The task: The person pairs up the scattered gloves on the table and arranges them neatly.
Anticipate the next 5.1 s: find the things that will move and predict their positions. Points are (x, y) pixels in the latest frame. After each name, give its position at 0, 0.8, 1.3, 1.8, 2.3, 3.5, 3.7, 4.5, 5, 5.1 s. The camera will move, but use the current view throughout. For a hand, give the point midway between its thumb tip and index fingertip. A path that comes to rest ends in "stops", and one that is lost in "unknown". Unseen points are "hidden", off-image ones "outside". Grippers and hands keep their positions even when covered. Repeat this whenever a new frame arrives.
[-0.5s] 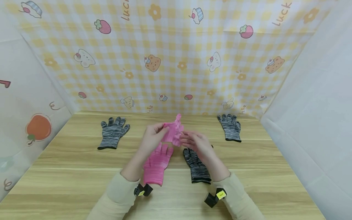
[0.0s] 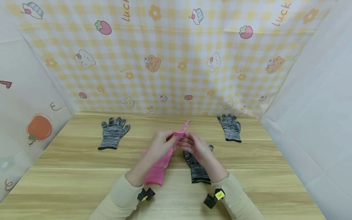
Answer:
pink knit glove: (179, 134) (186, 137) (186, 138) (183, 144) (180, 145) (169, 151) (166, 155) (157, 159) (155, 161) (154, 162)
left hand: (178, 136) (186, 151) (184, 152) (171, 145) (163, 142) (160, 143) (159, 146) (149, 147) (146, 151) (145, 152)
right hand: (183, 134) (187, 134) (187, 134) (185, 135) (183, 136) (173, 144) (169, 147) (162, 146) (159, 150) (158, 151)

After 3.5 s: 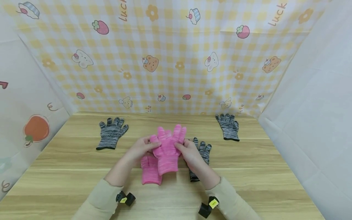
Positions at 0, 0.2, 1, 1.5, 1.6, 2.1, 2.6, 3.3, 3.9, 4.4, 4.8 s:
pink knit glove: (168, 150) (165, 154) (156, 158) (153, 161) stops
left hand: (158, 143) (157, 146) (147, 147) (144, 150) (143, 151) (142, 155) stops
right hand: (171, 144) (167, 147) (160, 146) (157, 150) (157, 150) (156, 153) (159, 153) (165, 156) (165, 155) (168, 152) (164, 156)

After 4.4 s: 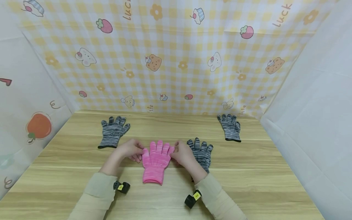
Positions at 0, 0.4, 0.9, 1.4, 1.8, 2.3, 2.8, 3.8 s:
pink knit glove: (156, 161) (155, 162) (157, 158) (159, 156) (161, 156) (161, 156) (161, 157) (160, 154)
left hand: (142, 152) (142, 154) (144, 149) (143, 150) (146, 164) (147, 166) (146, 167) (142, 159)
right hand: (170, 152) (165, 155) (163, 156) (167, 156) (165, 166) (163, 171) (163, 171) (163, 164)

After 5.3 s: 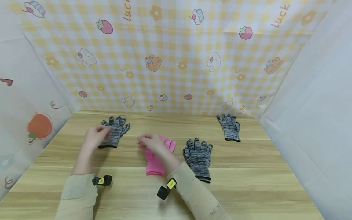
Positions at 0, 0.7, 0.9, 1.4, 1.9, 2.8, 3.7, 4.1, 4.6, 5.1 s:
grey and black knit glove: (114, 132) (114, 132) (114, 132) (114, 132) (114, 132) (114, 132) (115, 137) (116, 138) (118, 137) (121, 135)
left hand: (106, 128) (93, 129) (92, 130) (92, 132) (95, 133) (99, 135) (104, 139) (107, 139) (106, 137) (108, 135)
right hand: (135, 139) (128, 133) (127, 132) (128, 133) (127, 132) (128, 132) (125, 137) (119, 138) (121, 137) (123, 136)

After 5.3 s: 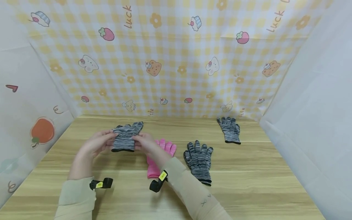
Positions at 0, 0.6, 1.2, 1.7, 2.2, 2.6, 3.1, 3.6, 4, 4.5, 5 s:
grey and black knit glove: (125, 137) (133, 135) (143, 134) (154, 135) (166, 134) (175, 133) (181, 131) (186, 134) (188, 136) stops
left hand: (112, 136) (119, 134) (129, 129) (141, 130) (154, 129) (161, 129) (168, 128) (172, 129) (178, 130) (180, 130) (177, 130)
right hand: (127, 138) (137, 135) (149, 136) (162, 137) (172, 136) (182, 136) (192, 134) (194, 134) (192, 135) (186, 134) (185, 135)

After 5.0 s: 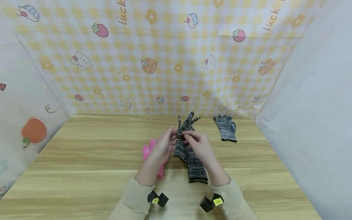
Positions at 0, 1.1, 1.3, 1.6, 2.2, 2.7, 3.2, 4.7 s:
grey and black knit glove: (184, 137) (191, 144) (194, 145) (199, 146) (207, 150) (214, 154) (220, 159) (226, 161)
left hand: (173, 129) (185, 133) (187, 134) (193, 134) (202, 139) (208, 144) (214, 148) (212, 152)
right hand: (181, 134) (206, 138) (208, 140) (212, 142) (217, 148) (220, 152) (223, 154) (228, 154)

